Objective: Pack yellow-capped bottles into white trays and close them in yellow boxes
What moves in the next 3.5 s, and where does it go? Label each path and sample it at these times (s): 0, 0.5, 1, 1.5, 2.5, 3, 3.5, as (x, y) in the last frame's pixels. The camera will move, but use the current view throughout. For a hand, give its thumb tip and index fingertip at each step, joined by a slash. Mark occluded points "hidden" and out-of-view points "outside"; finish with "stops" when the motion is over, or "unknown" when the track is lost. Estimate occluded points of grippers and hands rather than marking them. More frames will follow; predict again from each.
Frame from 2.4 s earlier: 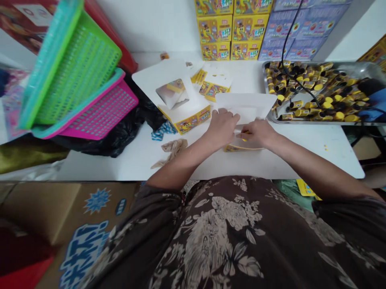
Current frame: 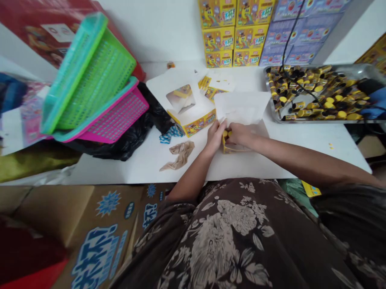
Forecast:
yellow display box with white windowed lid: hidden (244, 139) (248, 141) (245, 126) (251, 140) stops
small yellow-capped bottle: (226, 134) (233, 134) stops
small yellow-capped bottle: hidden hidden hidden (267, 129) (242, 138) hidden hidden
small yellow-capped bottle: hidden hidden (281, 108) (275, 116) (233, 132) hidden hidden
right hand: (227, 143)/(226, 134) (271, 104)/(272, 108) (272, 102)/(278, 97) (279, 124)/(280, 107) (247, 127)/(246, 129) (293, 117)/(296, 121) (284, 120)/(285, 117)

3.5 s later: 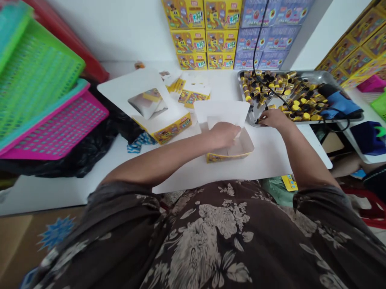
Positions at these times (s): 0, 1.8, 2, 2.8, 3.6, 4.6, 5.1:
yellow display box with white windowed lid: (228, 142) (230, 148) (231, 148) (224, 142) (232, 146) (235, 150) (233, 152)
small yellow-capped bottle: (261, 120) (239, 140) stops
small yellow-capped bottle: hidden hidden hidden (229, 139) (215, 155) (221, 162) (221, 162)
small yellow-capped bottle: hidden hidden (269, 113) (242, 138) (221, 153) (227, 157) (228, 159)

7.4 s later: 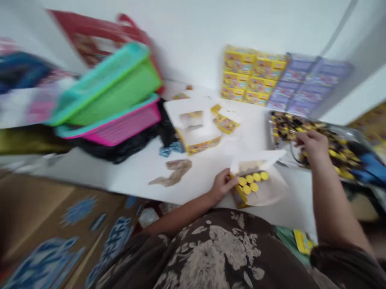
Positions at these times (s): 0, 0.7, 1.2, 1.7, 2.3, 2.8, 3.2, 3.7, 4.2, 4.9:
small yellow-capped bottle: hidden hidden hidden (281, 190) (266, 182) hidden hidden hidden hidden (269, 186)
small yellow-capped bottle: hidden hidden hidden (237, 176) (239, 181) (255, 183) (262, 179) (266, 194) (248, 197) (246, 195)

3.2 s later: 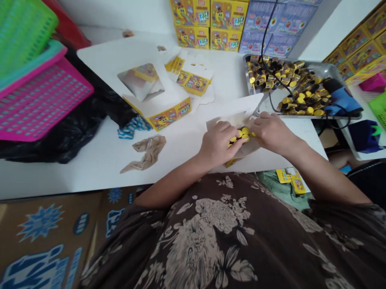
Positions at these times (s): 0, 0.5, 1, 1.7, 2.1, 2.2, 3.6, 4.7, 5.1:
small yellow-capped bottle: (240, 135) (247, 149) (230, 157) (226, 157) stops
small yellow-capped bottle: hidden hidden hidden hidden hidden hidden (295, 142) (263, 143) (264, 145)
small yellow-capped bottle: hidden hidden hidden hidden hidden hidden hidden (306, 177) (283, 144)
left hand: (243, 138)/(235, 140) (222, 135)/(215, 131) (219, 133)/(221, 135) (217, 127)/(220, 132) (210, 128)/(210, 126) (207, 128)/(203, 122) (234, 155)/(240, 156) (264, 149)/(262, 139) (266, 155)/(259, 142)
right hand: (254, 132)/(254, 136) (244, 152)/(245, 149) (229, 161)/(228, 160) (277, 107)/(284, 102) (270, 99)/(270, 97) (273, 90)/(272, 91) (268, 138)/(264, 135) (319, 166)/(312, 169) (277, 149)/(273, 144)

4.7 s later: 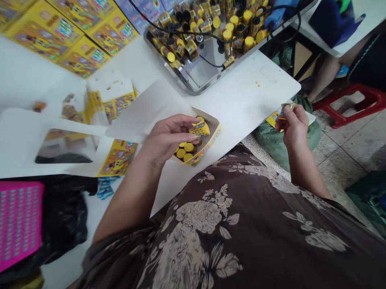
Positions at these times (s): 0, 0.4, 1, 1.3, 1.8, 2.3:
yellow display box with white windowed lid: (193, 140) (193, 140) (193, 140) (192, 142) (197, 136) (201, 136)
small yellow-capped bottle: (200, 128) (198, 132) (197, 140) (202, 126) hidden hidden
small yellow-capped bottle: (282, 123) (207, 122) hidden hidden hidden hidden
left hand: (201, 136)/(200, 123) (203, 144)/(195, 130) (144, 147)/(149, 144) (156, 143)/(172, 141) (169, 136)/(177, 140) (180, 141)/(181, 148)
right hand: (286, 104)/(285, 109) (195, 137)/(205, 125) (199, 150)/(197, 143) (199, 139)/(198, 130) (204, 117)/(207, 116) (204, 117)/(209, 115)

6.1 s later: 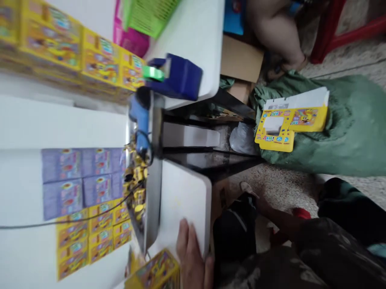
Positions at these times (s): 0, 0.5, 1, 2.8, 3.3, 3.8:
yellow display box with white windowed lid: (156, 271) (156, 271) (156, 271) (181, 270) (174, 270) (167, 271)

